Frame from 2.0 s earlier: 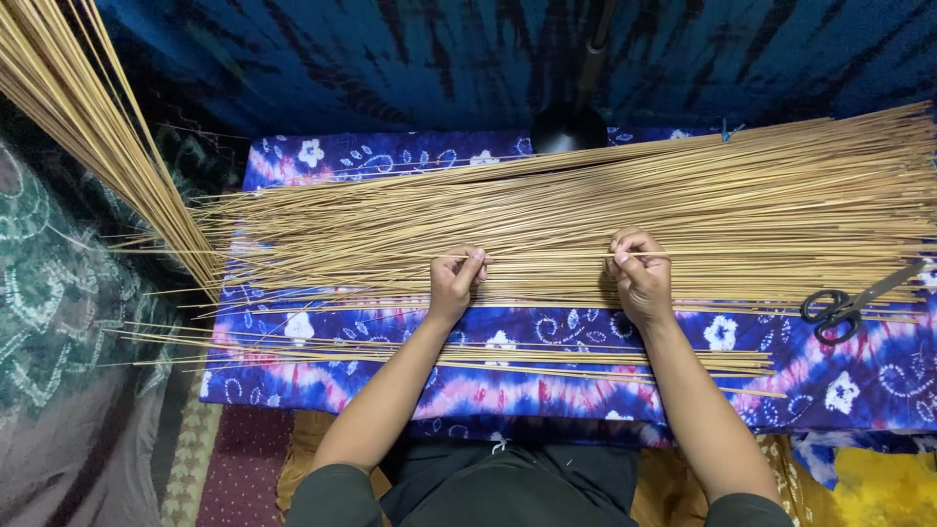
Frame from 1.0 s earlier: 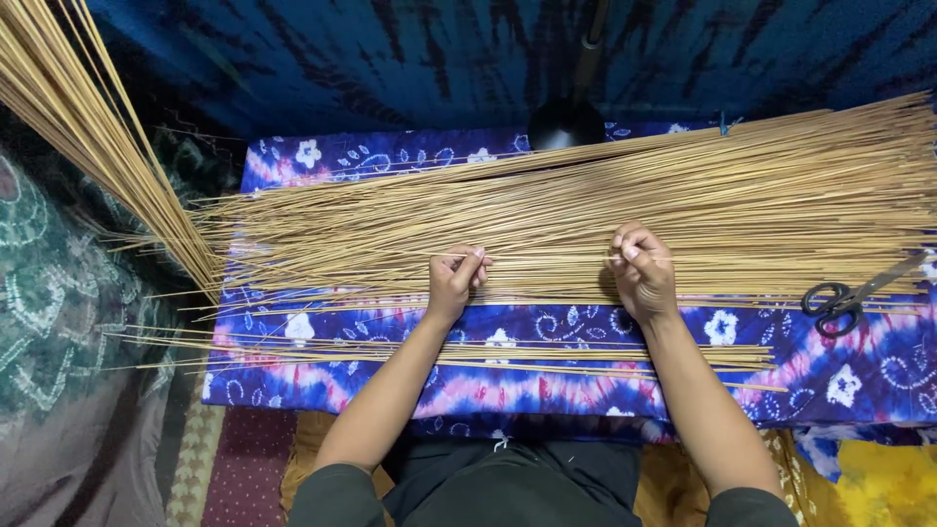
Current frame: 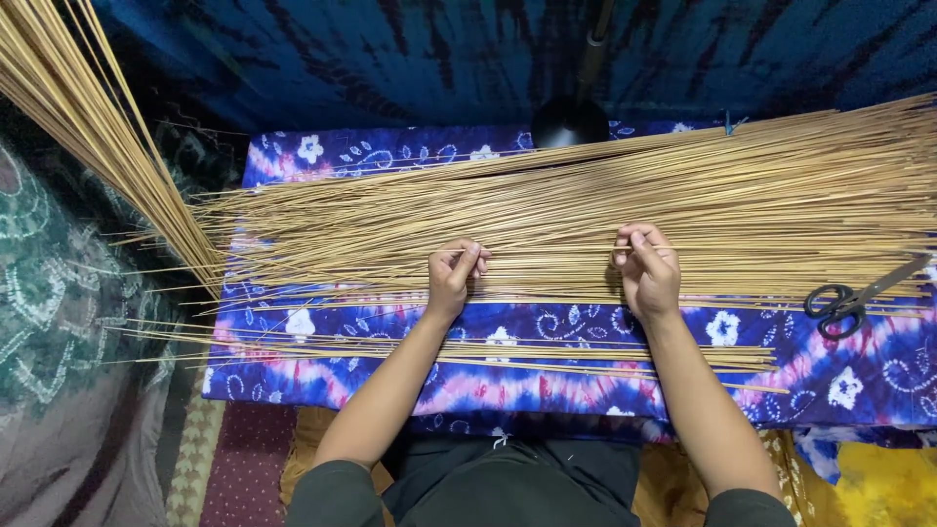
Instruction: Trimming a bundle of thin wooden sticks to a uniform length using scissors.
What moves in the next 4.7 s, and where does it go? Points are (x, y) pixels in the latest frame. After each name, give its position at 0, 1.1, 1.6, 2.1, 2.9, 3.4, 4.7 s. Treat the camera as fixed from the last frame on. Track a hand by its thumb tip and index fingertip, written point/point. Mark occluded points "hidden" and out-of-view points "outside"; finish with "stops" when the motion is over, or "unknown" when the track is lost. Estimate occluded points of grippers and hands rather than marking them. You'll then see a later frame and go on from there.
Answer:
right hand: (639, 233)/(625, 230) (625, 252)/(622, 236) (628, 246)/(623, 239) (647, 231)/(625, 236) (633, 244)/(629, 234) (631, 252)/(636, 242) (623, 245)/(625, 236)

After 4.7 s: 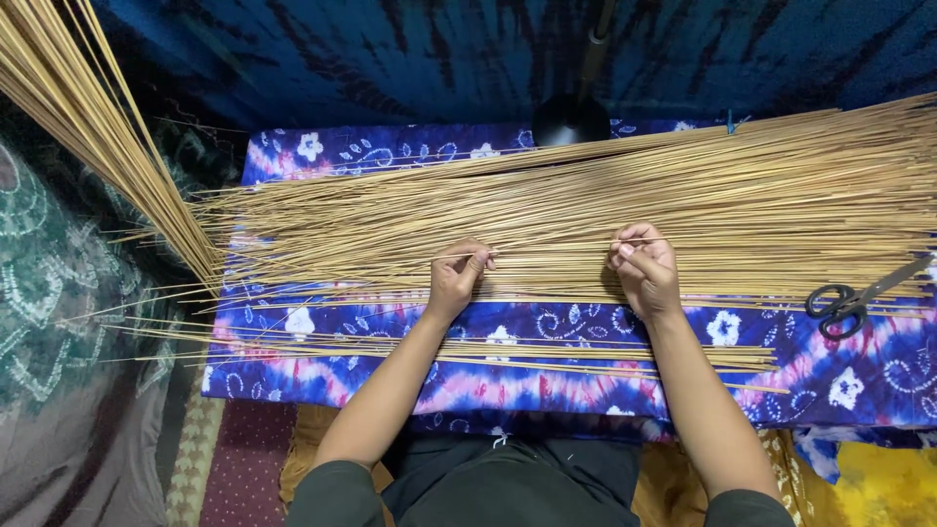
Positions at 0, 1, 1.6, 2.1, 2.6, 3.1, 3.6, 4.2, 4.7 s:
right hand: (623, 244)/(625, 235) (596, 250)/(588, 252) (619, 244)/(602, 246) (644, 237)/(626, 241) (638, 234)/(619, 239) (635, 237)/(622, 239) (640, 236)/(623, 237) (611, 244)/(593, 245) (621, 238)/(605, 239)

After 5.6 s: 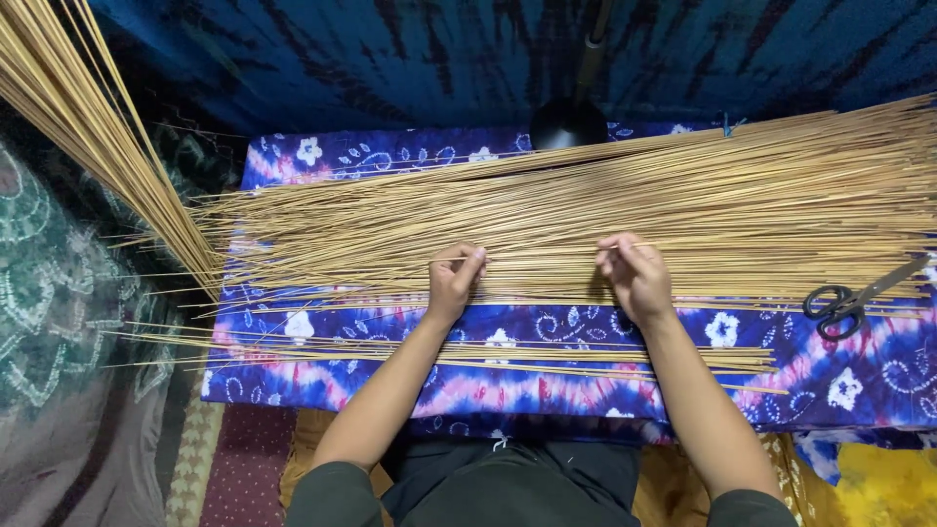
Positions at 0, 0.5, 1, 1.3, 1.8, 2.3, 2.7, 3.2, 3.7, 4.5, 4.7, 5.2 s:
left hand: (483, 250)/(489, 263) (487, 253)/(487, 254) (495, 266)/(486, 269) stops
right hand: (624, 238)/(604, 240) (649, 231)/(626, 233) (656, 230)/(634, 235) (657, 232)/(636, 239) (663, 236)/(640, 240) (663, 239)/(642, 245) (663, 240)/(642, 245) (645, 242)/(624, 246) (646, 243)/(621, 247) (633, 243)/(609, 246) stops

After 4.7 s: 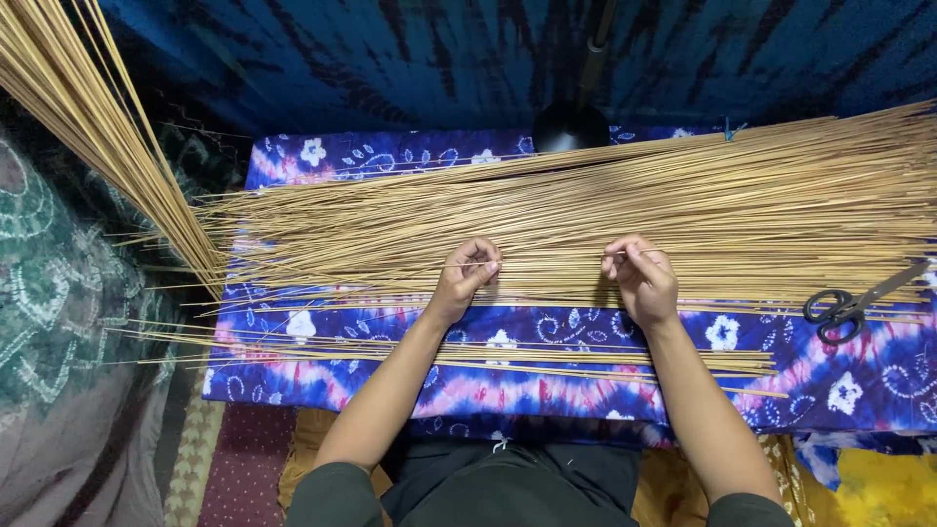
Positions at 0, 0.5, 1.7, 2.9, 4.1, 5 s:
right hand: (633, 245)/(611, 250) (634, 248)/(614, 251) (625, 252)/(600, 251) (658, 238)/(646, 240) (612, 250)/(583, 256) (615, 249)/(584, 257)

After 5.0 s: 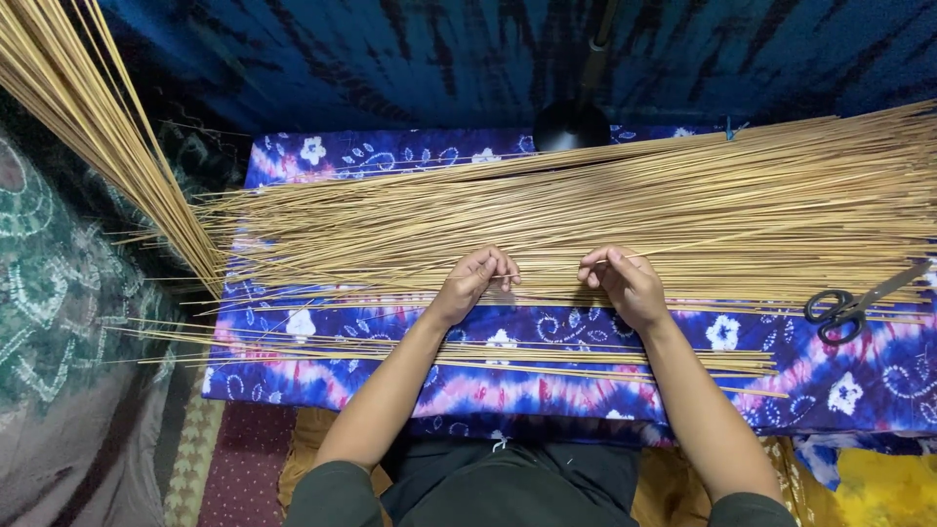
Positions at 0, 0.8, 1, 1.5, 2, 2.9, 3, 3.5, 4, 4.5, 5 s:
thin wooden stick: (388, 285) (387, 265) (388, 256) (389, 269) stops
left hand: (495, 255)/(501, 273) (489, 251)/(494, 253) (480, 242)/(486, 246) (490, 255)/(495, 257) stops
right hand: (615, 249)/(585, 257) (639, 241)/(621, 243) (664, 232)/(645, 236) (665, 234)/(644, 235) (624, 255)/(609, 246) (629, 251)/(616, 250) (630, 248)/(614, 247) (622, 253)/(613, 245) (624, 262)/(614, 245) (626, 250)/(613, 242) (605, 254)/(593, 245)

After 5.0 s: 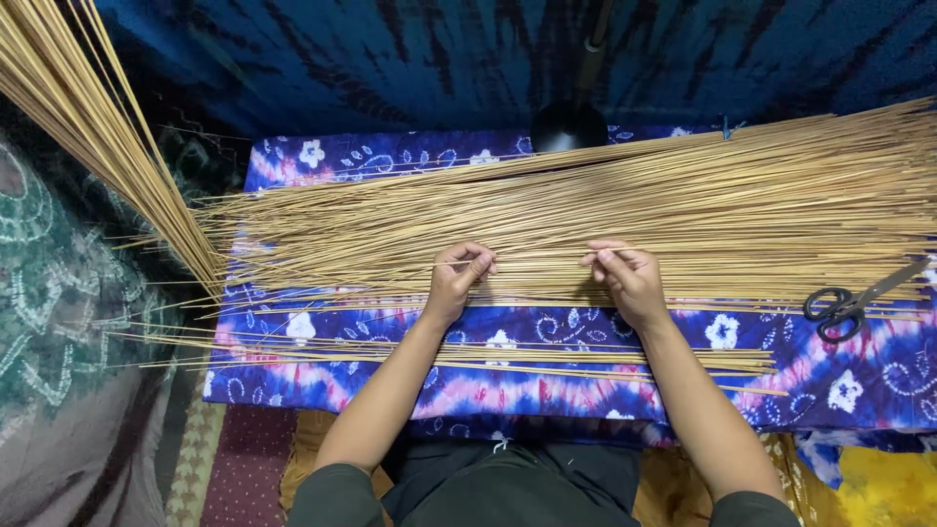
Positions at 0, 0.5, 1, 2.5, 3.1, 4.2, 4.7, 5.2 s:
left hand: (490, 253)/(495, 256) (492, 256)/(493, 261) (490, 254)/(491, 262) (493, 255)/(491, 264) (484, 250)/(486, 262) (462, 234)/(470, 243) (452, 232)/(458, 241) (444, 231)/(451, 240)
right hand: (604, 253)/(591, 244) (591, 265)/(602, 261) (587, 269)/(606, 269) (587, 274)/(598, 273) (589, 266)/(607, 272) (666, 228)/(643, 233) (676, 225)/(648, 235) (665, 229)/(639, 238)

